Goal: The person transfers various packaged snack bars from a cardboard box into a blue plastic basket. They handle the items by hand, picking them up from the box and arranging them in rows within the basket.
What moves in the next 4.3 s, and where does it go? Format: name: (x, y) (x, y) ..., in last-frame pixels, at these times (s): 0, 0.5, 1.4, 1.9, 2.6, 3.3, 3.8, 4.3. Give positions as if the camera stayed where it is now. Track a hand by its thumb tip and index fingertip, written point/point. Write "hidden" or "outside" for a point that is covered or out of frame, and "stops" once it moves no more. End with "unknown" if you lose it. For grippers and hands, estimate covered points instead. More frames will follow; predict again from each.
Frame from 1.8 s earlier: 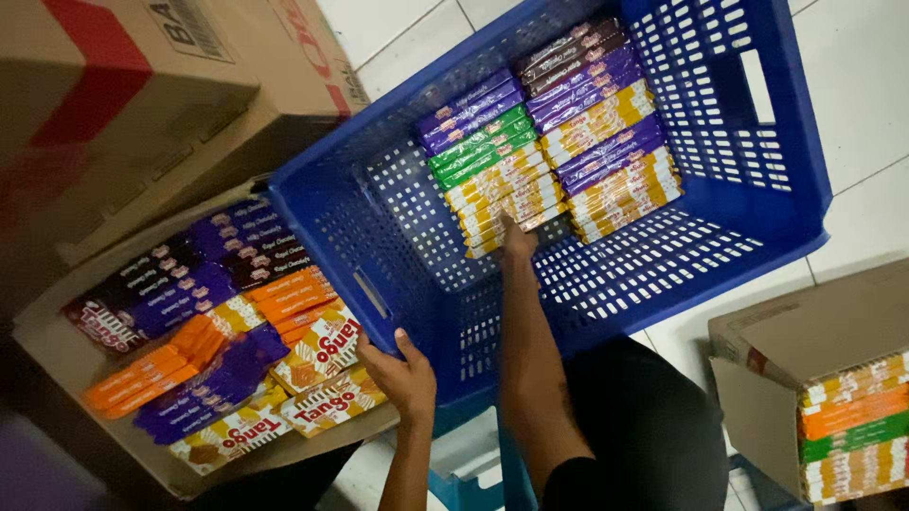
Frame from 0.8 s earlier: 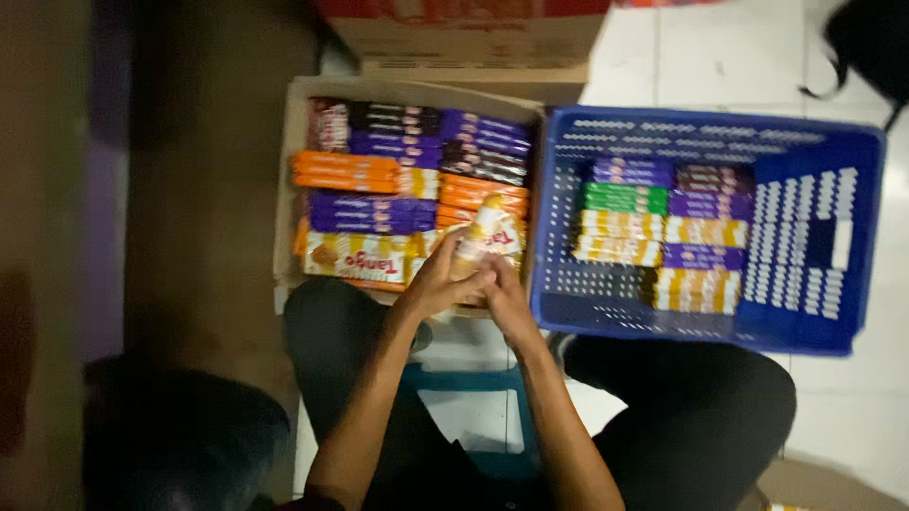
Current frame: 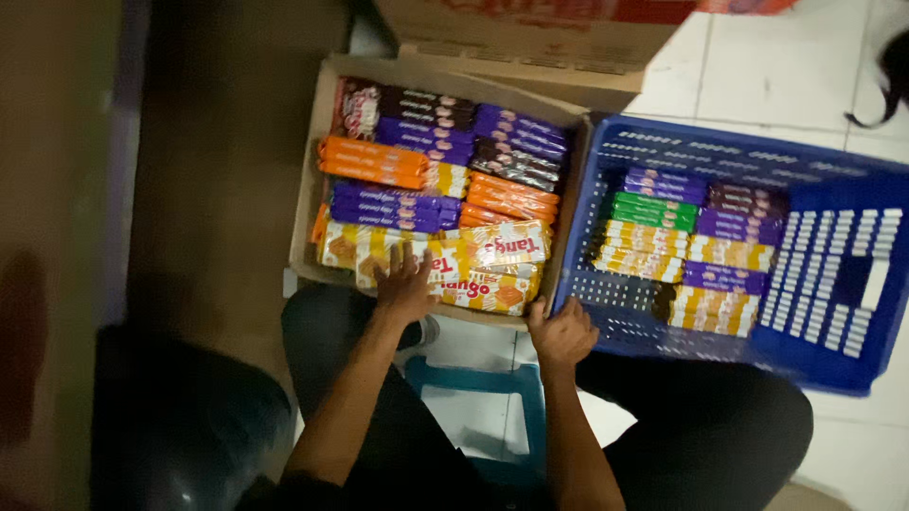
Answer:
blue plastic basket: (731, 253) (755, 272) (788, 245) (790, 220) (767, 252) (715, 242) (722, 236) (746, 244)
bunch of yellow Tango packs: (636, 264) (636, 264) (636, 264) (639, 262) (671, 272) (416, 177) (397, 108) (371, 114)
left hand: (433, 296)/(427, 252) (465, 314)/(457, 275) (565, 274)/(553, 250) (571, 271)/(550, 251) (578, 268)/(564, 248) (400, 209)/(392, 160) (376, 94)/(357, 66) (554, 218)/(555, 193)
right hand: (542, 300)/(563, 306) (544, 307)/(569, 312) (661, 266)/(650, 272) (646, 250)/(638, 248) (663, 279)/(677, 283) (544, 279)/(591, 268) (540, 288)/(563, 298) (542, 289)/(564, 291)

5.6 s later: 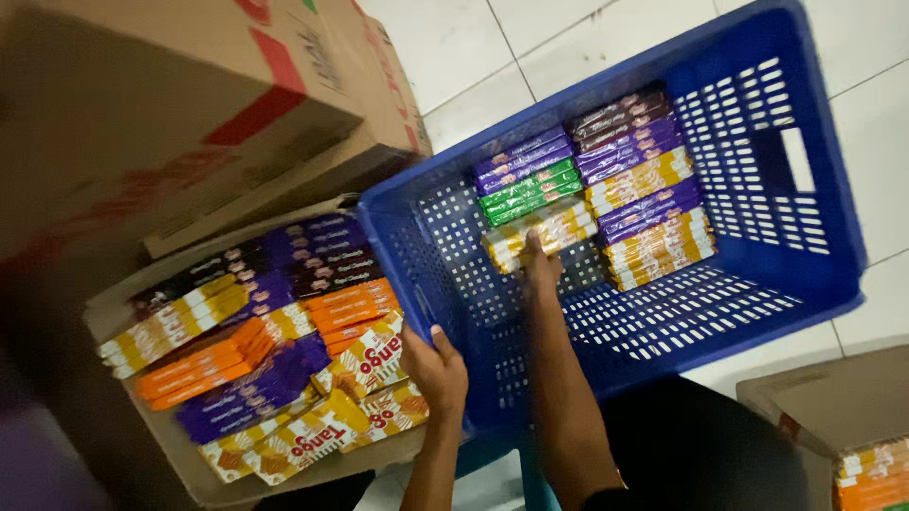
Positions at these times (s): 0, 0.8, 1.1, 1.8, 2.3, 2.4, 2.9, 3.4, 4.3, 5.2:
blue plastic basket: (611, 220) (584, 267) (584, 267) (584, 267) (583, 248) (585, 245) (597, 215) (597, 239) (524, 359) (588, 258)
bunch of yellow Tango packs: (540, 234) (320, 462) (249, 470) (221, 438) stops
bunch of green wafer packs: (531, 192) (531, 192) (531, 192) (531, 192) (531, 192) (531, 192) (525, 196) (532, 267) (278, 469) (278, 470)
left hand: (433, 329)/(410, 317) outside outside/(213, 474) (307, 468)/(275, 426) (420, 335)/(388, 317) (421, 335)/(387, 320) (427, 333)/(394, 322) (424, 328)/(396, 310) outside/(228, 500) (432, 327)/(393, 294)
right hand: (531, 230)/(533, 241) (354, 466)/(362, 435) outside/(296, 495) (483, 348)/(479, 339) (528, 253)/(529, 262) (530, 230)/(530, 241) (510, 189)/(528, 210) (516, 273)/(515, 282) (368, 487)/(375, 462) (529, 272)/(527, 276)

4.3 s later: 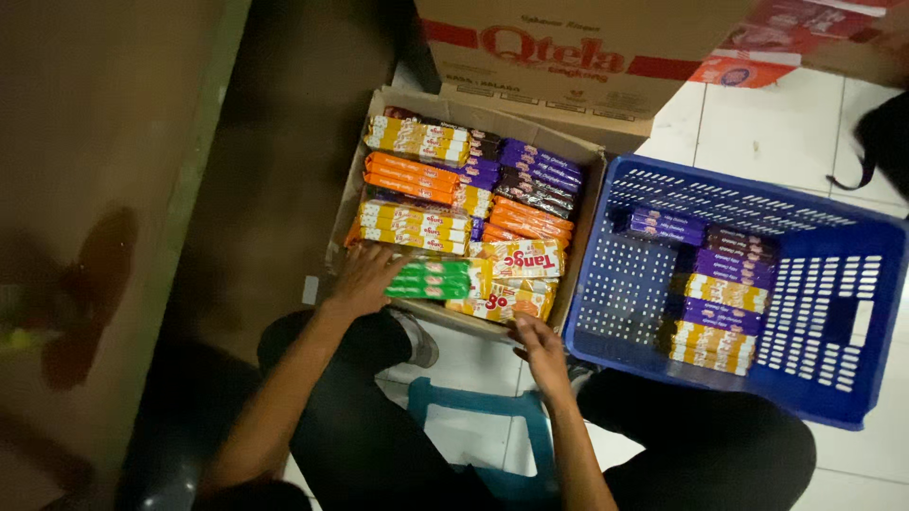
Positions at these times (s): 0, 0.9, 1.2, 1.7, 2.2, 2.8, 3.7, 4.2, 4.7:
blue plastic basket: (731, 288) (762, 280) (750, 270) (743, 270) (753, 283) (742, 292) (742, 292) (742, 284) (727, 275)
bunch of green wafer packs: (419, 278) (387, 284) stops
bunch of purple wafer packs: (666, 226) (666, 226) (666, 226) (669, 233) (679, 265) (559, 292) (499, 314) (489, 312) (489, 312)
left hand: (389, 298)/(409, 261) (605, 265)/(607, 225) (592, 266)/(611, 255) (585, 273)/(607, 268) (597, 265)/(611, 263) (524, 315)/(550, 271) (477, 329)/(504, 297) (622, 275)/(602, 232) (609, 273)/(599, 240)
right hand: (517, 320)/(514, 315) (660, 289)/(644, 297) (679, 261)/(660, 270) (668, 219)/(654, 227) (686, 254)/(673, 257) (564, 298)/(541, 303) (602, 338)/(594, 341) (635, 313)/(629, 320) (718, 339)/(731, 354)

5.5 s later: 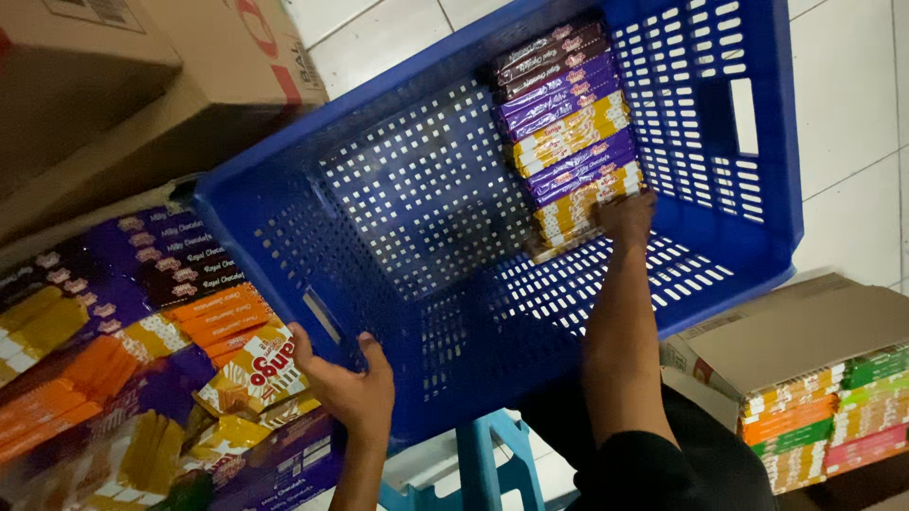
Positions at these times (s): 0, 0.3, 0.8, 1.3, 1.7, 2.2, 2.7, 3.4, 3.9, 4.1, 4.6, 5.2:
blue plastic basket: (504, 199) (509, 205) (515, 208) (505, 241) (502, 276) (502, 276) (519, 279) (518, 208) (530, 213) (528, 234) (463, 444) (521, 230)
yellow Tango wafer pack: (585, 237) (549, 253) (464, 281) (439, 268) (304, 448) (286, 452) (271, 459) stops
yellow Tango wafer packs: (585, 217) (585, 217) (585, 217) (585, 217) (585, 217) (585, 217) (585, 217) (594, 219) (605, 217) (576, 210) outside (250, 495)
left hand: (360, 338)/(294, 330) (361, 339)/(298, 328) (361, 341)/(300, 326) (353, 349)/(282, 334) outside/(237, 468) (287, 481)/(285, 441) (353, 386)/(291, 342) (376, 337)/(363, 329) (380, 333)/(368, 328) (383, 333)/(363, 333) outside (258, 492)/(259, 451)
right hand: (594, 209)/(644, 193) (574, 226)/(587, 226) (503, 246)/(504, 257) (462, 266)/(465, 251) (310, 435)/(346, 380) (353, 432)/(378, 405) (475, 313)/(479, 313) (581, 202)/(585, 204) (593, 209)/(597, 220) (575, 207)/(573, 206) (316, 491)/(326, 429) (414, 391)/(438, 365)

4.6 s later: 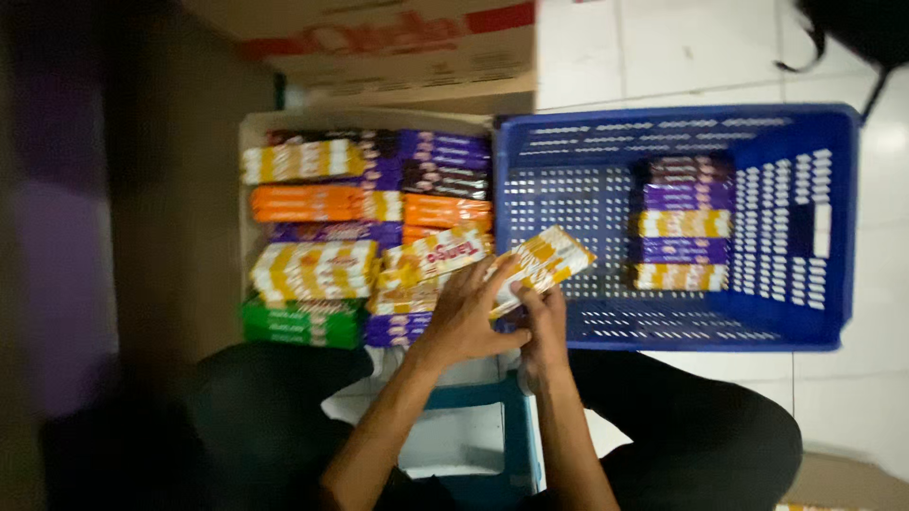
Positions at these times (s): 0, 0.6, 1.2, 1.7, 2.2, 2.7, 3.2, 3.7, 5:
yellow Tango wafer pack: (405, 299) (405, 299) (405, 299) (405, 299) (405, 299) (405, 299) (428, 296) (421, 153) (432, 131)
yellow Tango wafer packs: (537, 270) (441, 292) (421, 294) (407, 247) (443, 126) stops
yellow Tango wafer pack: (435, 253) (435, 253) (435, 253) (428, 246) (421, 238) (422, 237) (425, 242) (421, 241) (429, 253)
left hand: (523, 333)/(521, 253) (429, 304)/(435, 286) (393, 312)/(404, 290) (387, 280)/(381, 236) (394, 265)/(393, 231) (404, 262)/(404, 242) (420, 304)/(421, 288) (386, 238)/(390, 212) (412, 259)/(405, 230)
right hand: (516, 280)/(523, 263) (527, 323)/(548, 318) (452, 309)/(452, 272) (447, 264)/(458, 255) (442, 130)/(446, 118) (451, 176)/(460, 150) (427, 305)/(427, 287) (463, 181)/(457, 158) (443, 273)/(437, 233)

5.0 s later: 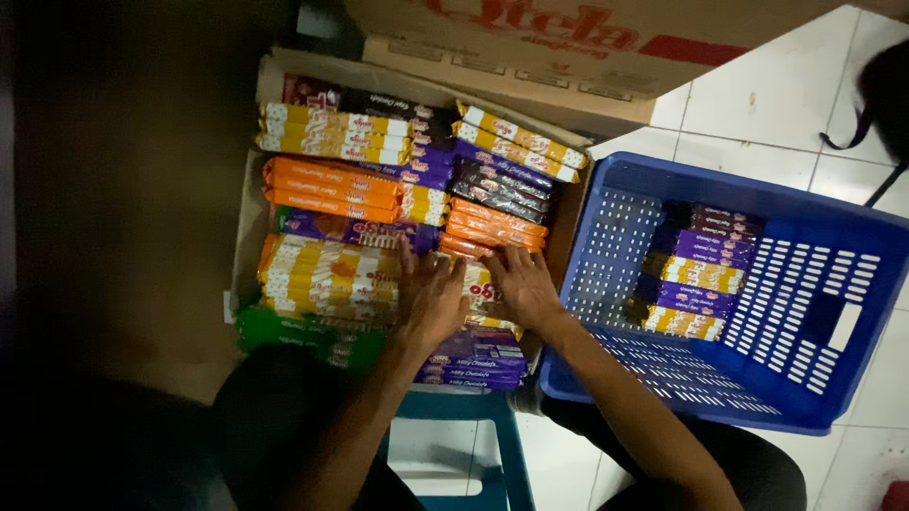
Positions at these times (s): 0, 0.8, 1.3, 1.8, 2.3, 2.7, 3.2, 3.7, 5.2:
yellow Tango wafer pack: (480, 288) (511, 171) (517, 159) (501, 193) (501, 193) (501, 193) (518, 182) (514, 158) (515, 163)
yellow Tango wafer pack: (494, 325) (494, 325) (494, 325) (494, 304) (475, 306) (504, 230) (493, 253) hidden (497, 188)
left hand: (465, 297)/(461, 261) (474, 276)/(462, 233) (465, 283)/(461, 255) (475, 306)/(489, 278) (459, 293)/(457, 297) (452, 243)/(461, 216) (467, 178)/(479, 162) (463, 146)/(447, 145) (453, 275)/(449, 280)
right hand: (486, 308)/(486, 260) (502, 198)/(509, 190) (491, 197)/(498, 173) (480, 328)/(484, 307) (485, 311)/(486, 297) (535, 265)/(549, 258) (518, 284)/(536, 279) (553, 180)/(556, 179) (518, 232)/(522, 197)

